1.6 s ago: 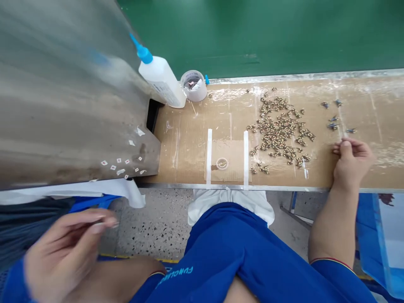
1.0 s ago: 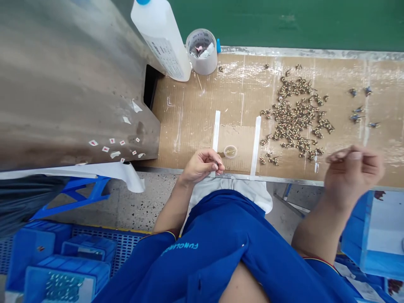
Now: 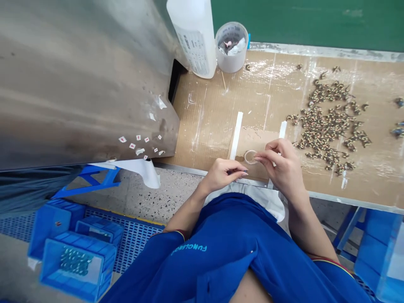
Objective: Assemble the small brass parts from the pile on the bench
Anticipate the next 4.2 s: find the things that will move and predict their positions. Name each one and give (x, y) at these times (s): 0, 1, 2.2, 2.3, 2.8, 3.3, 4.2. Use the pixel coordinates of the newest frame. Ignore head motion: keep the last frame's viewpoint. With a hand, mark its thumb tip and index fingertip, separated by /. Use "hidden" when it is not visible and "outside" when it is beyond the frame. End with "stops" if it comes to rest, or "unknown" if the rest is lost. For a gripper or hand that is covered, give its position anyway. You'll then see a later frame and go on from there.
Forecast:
thin wooden glue pick: (255, 157) (256, 167) (260, 154) (255, 157) stops
small brass fitting: hidden hidden hidden hidden (284, 147) (282, 143) (297, 143)
right hand: (253, 153)/(251, 159) (264, 164)/(260, 165) (265, 156)/(260, 156) (260, 156)/(257, 151) (287, 149)/(285, 151) (282, 147)/(280, 149) (303, 148)/(294, 147)

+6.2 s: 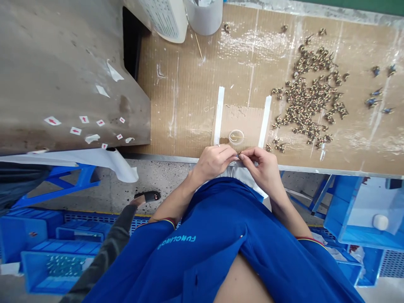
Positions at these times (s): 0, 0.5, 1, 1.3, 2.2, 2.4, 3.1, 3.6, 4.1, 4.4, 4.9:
small blue-grey piece: (237, 157) (235, 158) (237, 157) (238, 153) (235, 156) (234, 157) (235, 157) (234, 157) (246, 145) (270, 126) (310, 65)
small brass fitting: (239, 156) (237, 156) (239, 154) (241, 151) (238, 154) (236, 155) (236, 156) (237, 156) (248, 145) (273, 126) (316, 62)
left hand: (239, 157)/(233, 159) (238, 156)/(231, 162) (238, 156)/(234, 159) (238, 155)/(237, 156) (235, 155)/(232, 161) (235, 157)/(232, 161) (234, 156)/(231, 162) (234, 157)/(230, 163) (243, 141)/(243, 148) (275, 119)/(269, 133) (309, 66)/(299, 85)
right hand: (240, 156)/(240, 159) (238, 158)/(239, 163) (238, 156)/(239, 159) (240, 153)/(240, 154) (238, 157)/(239, 162) (235, 158)/(239, 162) (235, 157)/(241, 163) (234, 158)/(238, 163) (249, 144)/(251, 150) (268, 125)/(276, 136) (320, 63)/(302, 82)

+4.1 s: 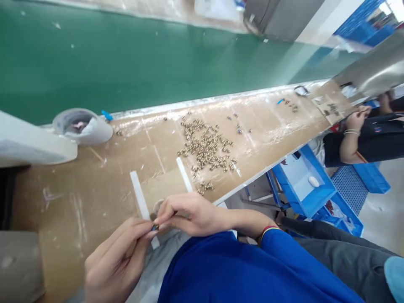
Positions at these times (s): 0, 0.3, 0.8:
small blue-grey piece: (154, 228) (154, 211) (154, 168)
small brass fitting: (157, 226) (157, 209) (157, 165)
left hand: (151, 226)/(154, 232) (148, 210)/(155, 218) (152, 171)/(158, 177)
right hand: (155, 227)/(162, 228) (158, 207)/(167, 211) (152, 171)/(163, 172)

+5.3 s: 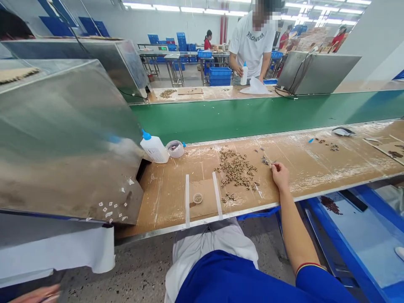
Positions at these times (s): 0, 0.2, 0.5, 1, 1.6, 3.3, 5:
small blue-grey piece: (272, 165) (273, 166) (272, 168) (270, 167) (268, 168) (264, 164) (264, 164)
small brass fitting: (273, 165) (274, 166) (273, 167) (270, 167) (268, 168) (263, 164) (263, 164)
small blue-grey piece: hidden hidden (174, 202) (159, 166) (191, 172) (168, 165) (166, 169)
right hand: (272, 164)/(270, 166) (272, 164)/(271, 167) (272, 168)/(272, 168) (269, 168)/(272, 167) (268, 167)/(272, 167) (209, 197)/(206, 196) (204, 198)/(202, 200)

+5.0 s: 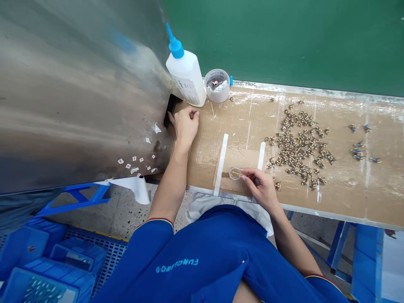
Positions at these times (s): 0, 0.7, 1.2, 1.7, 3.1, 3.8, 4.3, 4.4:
thin wooden glue pick: (239, 174) (239, 175) (237, 174) (239, 172) (251, 138) (249, 141) (238, 173) (235, 173)
small blue-grey piece: (197, 113) (192, 110) (233, 129) (242, 138) (245, 145) stops
left hand: (198, 114)/(199, 115) (193, 108)/(193, 111) (232, 130)/(234, 130) (244, 139)/(241, 138) (246, 147)/(245, 147) stops
right hand: (241, 175)/(238, 174) (242, 175)/(238, 175) (242, 175)/(236, 176) (242, 170)/(235, 173) (253, 135)/(252, 137) (251, 138)/(248, 142) (240, 173)/(233, 175) (238, 173)/(232, 170)

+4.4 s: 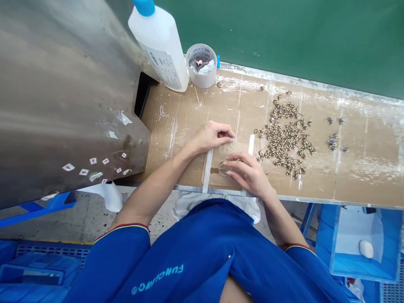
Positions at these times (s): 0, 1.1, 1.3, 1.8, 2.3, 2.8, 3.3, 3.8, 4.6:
small brass fitting: hidden (251, 119) (247, 120) (244, 121) (239, 129) (238, 131) (236, 135) (238, 129) (237, 134)
left hand: (233, 141)/(233, 140) (235, 133)/(235, 133) (237, 131)/(234, 132) (235, 132)/(232, 132) (234, 135)/(230, 139) (235, 135)/(230, 140) (234, 138)/(228, 142) (235, 135)/(234, 136) (232, 137)/(228, 143)
right hand: (229, 169)/(223, 166) (250, 121)/(247, 122) (245, 120)/(244, 121) (243, 121)/(242, 122) (237, 130)/(237, 131) (234, 133)/(237, 135) (233, 137)/(236, 139) (237, 129)/(238, 133) (232, 134)/(238, 139)

